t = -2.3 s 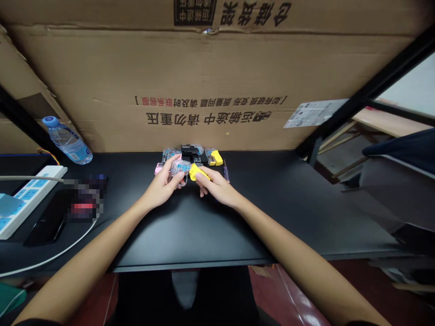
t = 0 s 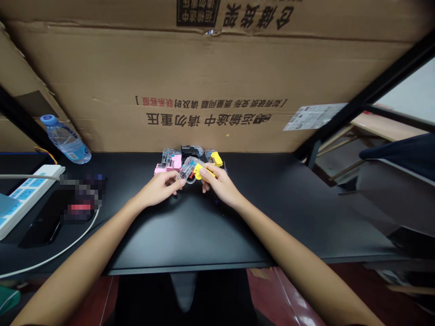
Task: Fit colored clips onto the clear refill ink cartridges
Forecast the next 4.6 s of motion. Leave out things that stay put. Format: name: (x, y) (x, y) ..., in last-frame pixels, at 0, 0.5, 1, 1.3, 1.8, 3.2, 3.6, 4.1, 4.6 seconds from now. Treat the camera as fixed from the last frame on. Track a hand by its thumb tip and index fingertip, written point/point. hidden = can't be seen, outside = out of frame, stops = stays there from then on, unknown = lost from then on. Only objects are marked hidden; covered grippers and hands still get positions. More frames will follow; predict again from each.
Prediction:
yellow plastic clip: (199, 172) (194, 174) (190, 173) (191, 172) (204, 162) (201, 162) (208, 160) (200, 164) (191, 172)
left hand: (187, 182)/(181, 189) (194, 191)/(188, 197) (191, 183)/(182, 191) (190, 182)/(184, 186) (187, 175)/(181, 185) (186, 177)/(182, 186) (184, 186)/(181, 182) (188, 183)/(180, 185) (187, 181)/(181, 183)
right hand: (198, 169)/(200, 177) (193, 176)/(193, 184) (191, 179)/(195, 188) (188, 182)/(190, 188) (210, 159)/(212, 169) (206, 163)/(206, 171) (215, 156)/(213, 164) (210, 160)/(208, 166) (188, 184)/(187, 185)

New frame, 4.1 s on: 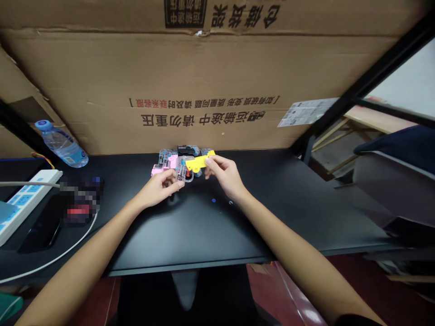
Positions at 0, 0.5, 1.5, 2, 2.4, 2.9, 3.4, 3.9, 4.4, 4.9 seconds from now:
yellow plastic clip: (196, 164) (188, 172) (222, 176) (230, 176) (216, 174) (214, 178) (214, 178) (211, 178) (208, 174) (210, 171)
clear ink cartridge: (182, 168) (180, 167) (217, 171) (226, 171) (215, 170) (215, 172) (215, 172) (210, 172) (205, 169) (205, 167)
small dark screwdriver: (222, 172) (222, 172) hidden hidden hidden (238, 172) (238, 176) hidden hidden hidden
left hand: (184, 183)/(177, 185) (184, 181)/(179, 183) (182, 180)/(175, 192) (183, 184)/(176, 195) (184, 185)/(175, 196) (183, 186)/(176, 197) (184, 189)/(174, 199) (178, 191)/(172, 197) (168, 184)/(163, 190) (173, 185)/(169, 189)
right hand: (205, 159)/(204, 166) (185, 184)/(184, 185) (222, 163)/(224, 161) (230, 163)/(231, 163) (225, 170)/(228, 168) (235, 166)/(234, 165) (234, 172)/(233, 170) (215, 176)/(217, 171) (211, 172)/(213, 170) (208, 175)/(208, 167)

